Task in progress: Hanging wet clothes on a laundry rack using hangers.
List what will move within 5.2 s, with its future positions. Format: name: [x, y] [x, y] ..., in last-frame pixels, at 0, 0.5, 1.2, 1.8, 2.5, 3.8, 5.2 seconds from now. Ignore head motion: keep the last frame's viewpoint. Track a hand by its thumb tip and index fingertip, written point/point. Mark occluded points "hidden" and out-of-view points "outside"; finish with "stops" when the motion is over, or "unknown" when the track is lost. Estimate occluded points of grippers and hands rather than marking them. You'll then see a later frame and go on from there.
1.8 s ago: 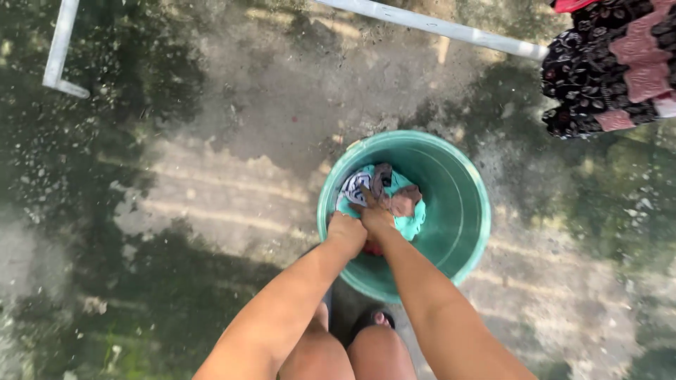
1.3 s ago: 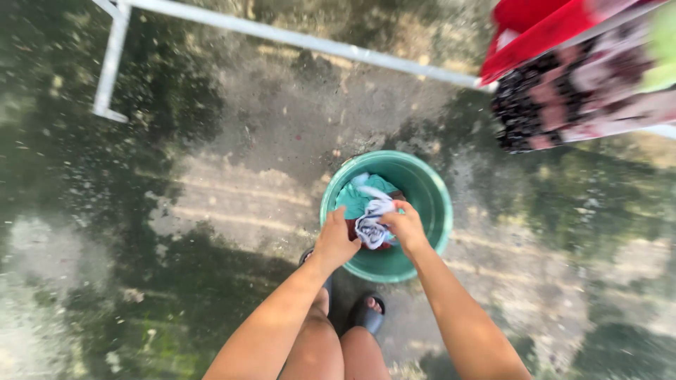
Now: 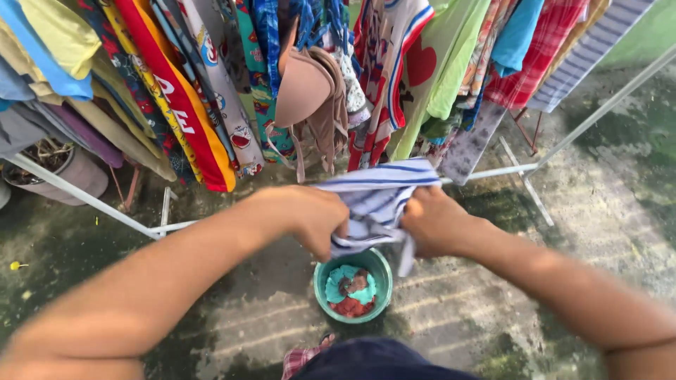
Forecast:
navy and white striped garment: [375, 206] [386, 233] [451, 180] [571, 104] outside outside [610, 74]
left hand: [318, 259]/[338, 237] [308, 261]/[316, 247] [431, 148]/[418, 151] [548, 72]/[546, 63] [652, 28]/[656, 29] [655, 19]/[659, 17] [612, 33]/[606, 24]
right hand: [412, 266]/[402, 232] [410, 227]/[380, 205] [486, 185]/[469, 170] [604, 88]/[592, 75] outside outside outside

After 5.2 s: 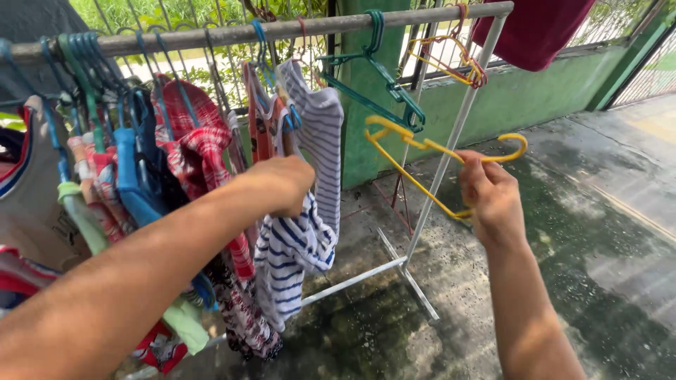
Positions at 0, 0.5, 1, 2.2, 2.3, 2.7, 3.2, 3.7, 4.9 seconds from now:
navy and white striped garment: [293, 253] [213, 279] [125, 319] outside outside outside outside stops
yellow plastic hanger: [433, 164] [207, 201] [8, 312] outside outside outside hidden hidden hidden
left hand: [284, 210]/[289, 196] [150, 238]/[170, 204] outside/[8, 309] outside outside outside outside outside outside
right hand: [475, 160]/[458, 156] [290, 179]/[279, 171] [130, 245]/[140, 238] outside outside outside outside outside outside

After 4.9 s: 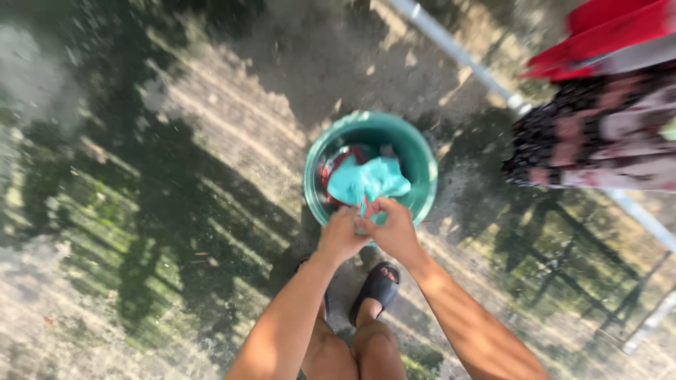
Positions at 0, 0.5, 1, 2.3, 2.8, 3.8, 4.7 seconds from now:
turquoise tank top: [367, 182] [440, 203] hidden hidden hidden hidden hidden
left hand: [372, 235]/[359, 208] [367, 222]/[342, 229] unknown
right hand: [359, 222]/[368, 216] outside unknown

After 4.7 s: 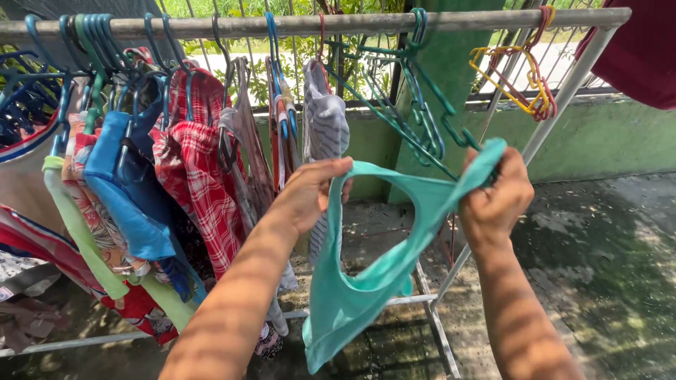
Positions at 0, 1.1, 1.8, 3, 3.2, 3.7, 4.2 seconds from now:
turquoise tank top: [364, 274] [402, 294] [371, 279] [415, 273] [390, 257] [362, 206] [370, 221]
dark green plastic hanger: [407, 100] [611, 133] [440, 221] [479, 168] [438, 157] [409, 118] [385, 67]
left hand: [345, 160]/[349, 169] [353, 196]/[351, 203] [340, 164]/[346, 172] [406, 119]/[408, 105] [385, 114]/[380, 93] [334, 122]/[297, 87] [339, 166]/[328, 125]
right hand: [467, 151]/[482, 153] [521, 206]/[515, 201] [573, 232]/[567, 228] [568, 220]/[572, 203] [501, 205]/[499, 183] [465, 135]/[455, 117] [400, 101]/[396, 88]

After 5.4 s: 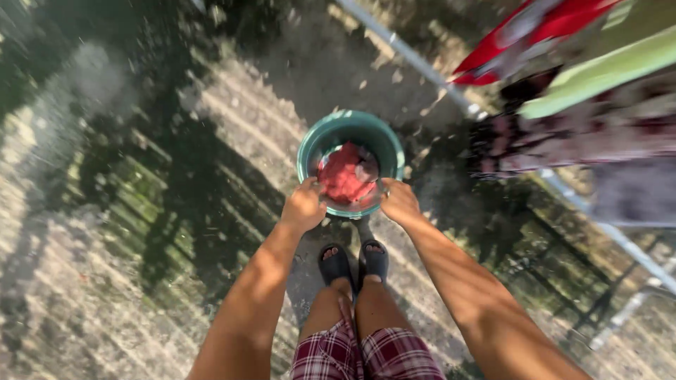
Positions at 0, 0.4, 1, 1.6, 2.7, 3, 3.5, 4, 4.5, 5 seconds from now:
coral red T-shirt: [343, 175] [352, 176] [357, 165] [410, 105] [415, 117] [508, 93] [429, 203] [429, 124] [442, 122] [479, 159]
left hand: [325, 207]/[325, 188] [340, 183]/[341, 176] [357, 178]/[356, 161] [357, 48]/[375, 47] [355, 71]/[393, 78] outside outside/[387, 15] [332, 86]/[327, 75] outside outside
right hand: [383, 196]/[384, 181] [352, 198]/[348, 194] [362, 144]/[379, 134] [519, 3]/[560, 13] [469, 128]/[475, 82] [499, 118]/[475, 119] [557, 254]/[504, 213] [650, 302]/[598, 219] [623, 197]/[581, 145] [581, 197]/[561, 189]

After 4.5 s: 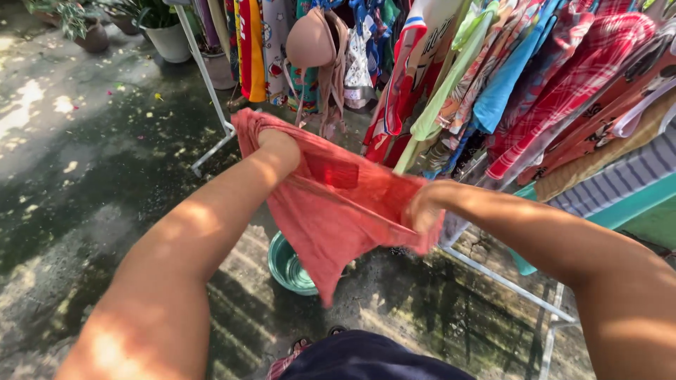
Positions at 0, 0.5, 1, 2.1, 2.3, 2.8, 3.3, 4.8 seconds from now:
coral red T-shirt: [333, 211] [345, 221] [345, 186] [469, 214] [478, 227] [594, 241] outside [587, 203]
left hand: [290, 162]/[291, 157] [322, 159]/[325, 146] [407, 152]/[414, 126] [360, 124]/[346, 107] [378, 114]/[374, 108] [538, 119]/[552, 114] outside [652, 109]/[665, 84]
right hand: [417, 229]/[402, 213] [414, 239]/[409, 240] [393, 148]/[389, 152] outside outside outside outside outside

